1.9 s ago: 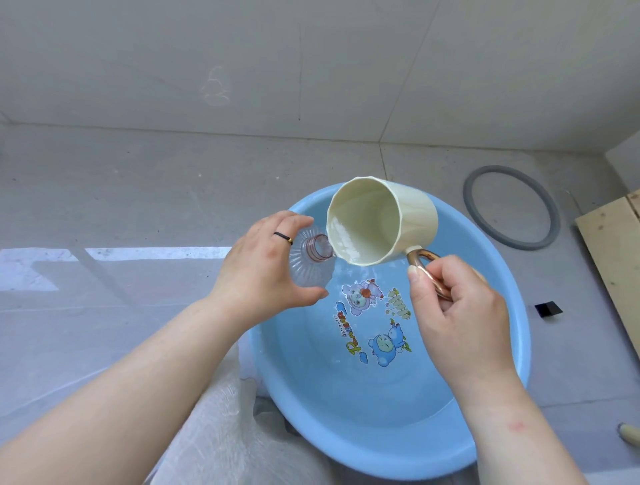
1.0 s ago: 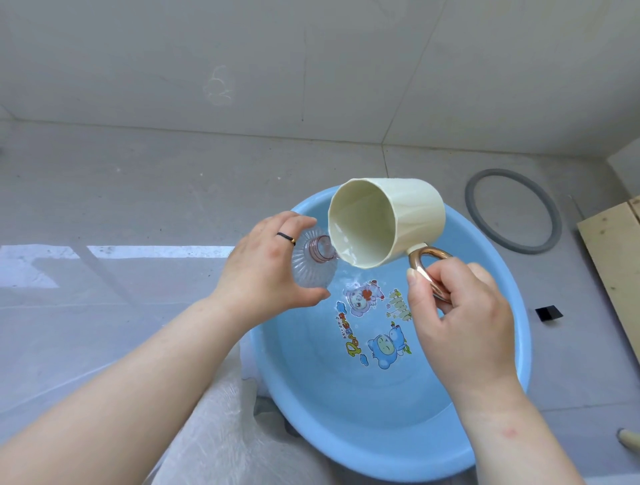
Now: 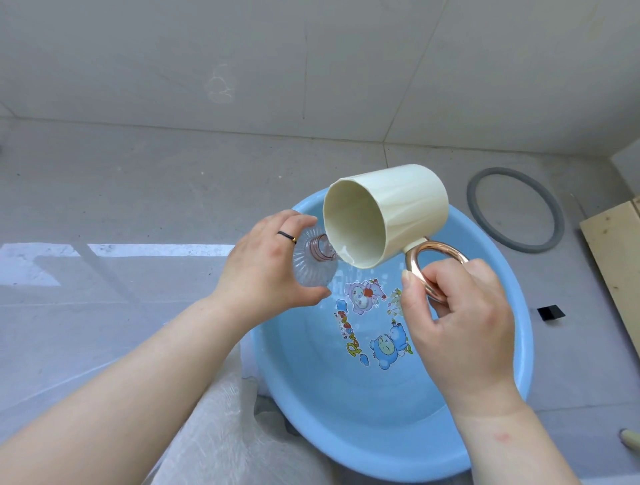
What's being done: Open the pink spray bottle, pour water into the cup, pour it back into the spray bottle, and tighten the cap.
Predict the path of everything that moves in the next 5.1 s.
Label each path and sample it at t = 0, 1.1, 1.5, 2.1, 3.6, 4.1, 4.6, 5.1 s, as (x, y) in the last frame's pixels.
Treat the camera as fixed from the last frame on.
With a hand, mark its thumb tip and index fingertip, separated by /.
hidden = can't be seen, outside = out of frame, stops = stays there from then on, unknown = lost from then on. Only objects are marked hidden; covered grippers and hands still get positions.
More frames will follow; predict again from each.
cream cup with gold ring handle: (386, 214) (384, 200) (381, 199) (388, 205) (387, 273) (370, 220) (374, 219) (374, 216)
right hand: (414, 266)/(427, 296) (405, 264)/(413, 291) (402, 268)/(409, 292) (403, 273)/(404, 295) (404, 303)/(413, 334) (394, 258)/(416, 306) (401, 261)/(433, 308) (396, 253)/(435, 306)

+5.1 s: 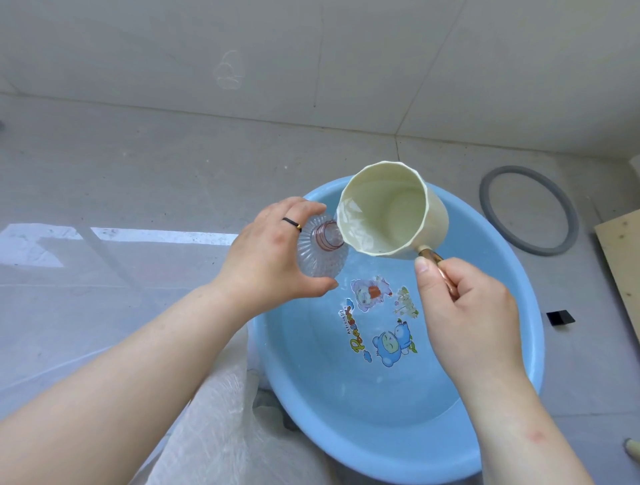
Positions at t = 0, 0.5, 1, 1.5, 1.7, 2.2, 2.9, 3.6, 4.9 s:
right hand: (413, 250)/(453, 309) (417, 264)/(447, 307) (420, 264)/(451, 308) (420, 266)/(446, 307) (417, 264)/(446, 305) (424, 259)/(446, 300) (425, 261)/(441, 302) (425, 258)/(452, 298) (427, 259)/(449, 301)

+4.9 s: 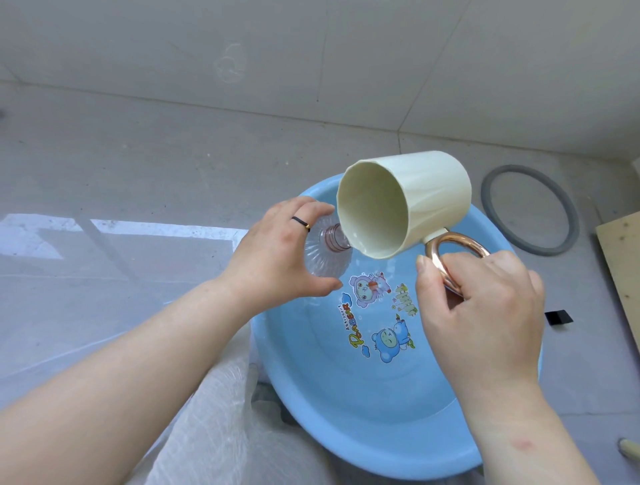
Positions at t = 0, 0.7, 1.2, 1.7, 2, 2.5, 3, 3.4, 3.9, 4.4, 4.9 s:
clear pink ribbed spray bottle: (327, 250) (328, 249) (328, 249) (328, 250) (329, 250) (330, 251) (321, 247) (302, 245) (285, 251) (284, 240) hidden
cream cup with gold ring handle: (403, 202) (404, 198) (404, 195) (406, 194) (414, 186) (420, 177) (427, 186) (360, 199) (336, 194) (353, 160) hidden
left hand: (339, 283)/(337, 206) (339, 283)/(339, 207) (339, 283)/(339, 207) (340, 286)/(340, 208) (340, 285)/(338, 208) (341, 284)/(338, 208) (335, 283)/(331, 203) (320, 284)/(318, 206) (281, 303)/(286, 205) (296, 311)/(278, 193) unknown
right hand: (429, 254)/(450, 297) (431, 253)/(444, 298) (431, 256)/(439, 293) (432, 256)/(437, 293) (438, 252)/(438, 288) (444, 248)/(440, 284) (386, 255)/(390, 249) (283, 299)/(316, 238) (269, 300)/(308, 239) (267, 305)/(306, 222) unknown

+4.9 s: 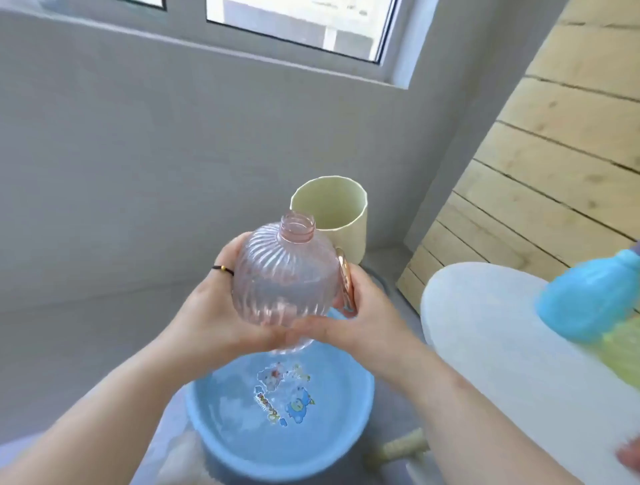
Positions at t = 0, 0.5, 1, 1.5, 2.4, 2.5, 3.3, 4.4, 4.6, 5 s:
clear pink ribbed spray bottle: (286, 282) (518, 372) (546, 382) (547, 390) (563, 398) (558, 397) (556, 397) (534, 389) (539, 392) (538, 393)
cream cup with gold ring handle: (332, 217) outside outside (637, 341) (638, 335) stops
salmon pink spray head with tube: (631, 453) (631, 453) (631, 453) (631, 453) (631, 453) (637, 450) outside outside outside outside
left hand: (301, 350)/(276, 236) (559, 469)/(507, 322) (579, 460)/(536, 341) (577, 467)/(529, 337) (601, 458)/(544, 323) (589, 451)/(541, 321) (587, 445)/(541, 324) (553, 419)/(518, 312) (568, 427)/(523, 314) (564, 425)/(522, 315)
right hand: (289, 329)/(303, 276) (523, 425)/(544, 365) (560, 431)/(557, 373) (596, 357)/(572, 369) outside outside outside outside outside outside

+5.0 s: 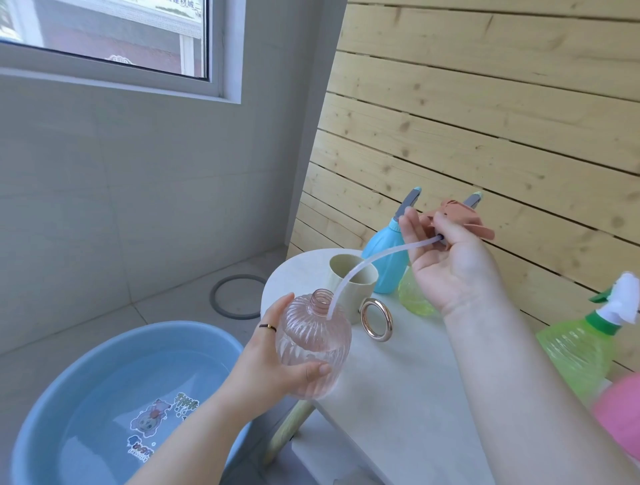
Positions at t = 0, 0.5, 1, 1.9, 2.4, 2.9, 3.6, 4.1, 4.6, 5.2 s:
clear pink ribbed spray bottle: (314, 345) (314, 343) (311, 346) (311, 344) (324, 343) (332, 352) (342, 351) (337, 348) (347, 351) (347, 351)
salmon pink spray head with tube: (456, 218) (431, 219) (324, 262) (340, 273) (350, 272) (360, 276) (363, 278) (376, 280) (370, 276) (368, 275)
left hand: (333, 362)/(298, 289) (327, 360)/(297, 287) (334, 370)/(297, 288) (339, 364)/(292, 291) (361, 368)/(306, 294) (373, 386)/(299, 303) (356, 378)/(321, 295) (372, 359)/(314, 304) (370, 364)/(335, 292) (368, 370)/(343, 295)
right hand: (427, 210)/(432, 213) (394, 227)/(398, 213) (296, 297)/(299, 280) (303, 286)/(322, 282) (307, 295)/(320, 303) (321, 296)/(335, 298) (353, 301)/(350, 286) (331, 290)/(358, 293) (337, 310)/(336, 293) (327, 310)/(343, 304)

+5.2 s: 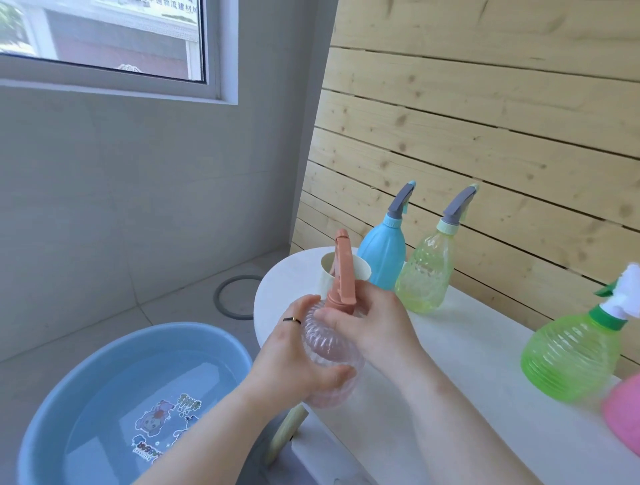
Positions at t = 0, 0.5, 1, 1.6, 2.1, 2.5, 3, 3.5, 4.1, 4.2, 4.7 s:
clear pink ribbed spray bottle: (332, 350) (334, 350) (334, 354) (329, 350) (343, 368) (349, 366) (343, 363) (348, 361) (497, 383) (502, 388) (491, 336)
salmon pink spray head with tube: (343, 271) (342, 270) (348, 274) (338, 286) (348, 286) (362, 281) (361, 280) (362, 287) (517, 300) (520, 314) (521, 279)
left hand: (353, 369)/(330, 293) (354, 372)/(338, 299) (342, 380)/(318, 289) (363, 357)/(331, 303) (350, 397)/(339, 301) (365, 395)/(344, 307) (373, 393)/(344, 308) (369, 412)/(331, 318) (521, 454)/(489, 342) (515, 454)/(486, 352) (479, 406)/(447, 343)
right hand: (311, 308)/(325, 302) (319, 319)/(330, 314) (322, 308)/(333, 302) (320, 300)/(335, 292) (349, 325)/(347, 310) (327, 313)/(354, 306) (338, 293)/(362, 311) (323, 391)/(344, 310) (476, 406)/(500, 322) (479, 410)/(507, 336) (472, 329)/(506, 301)

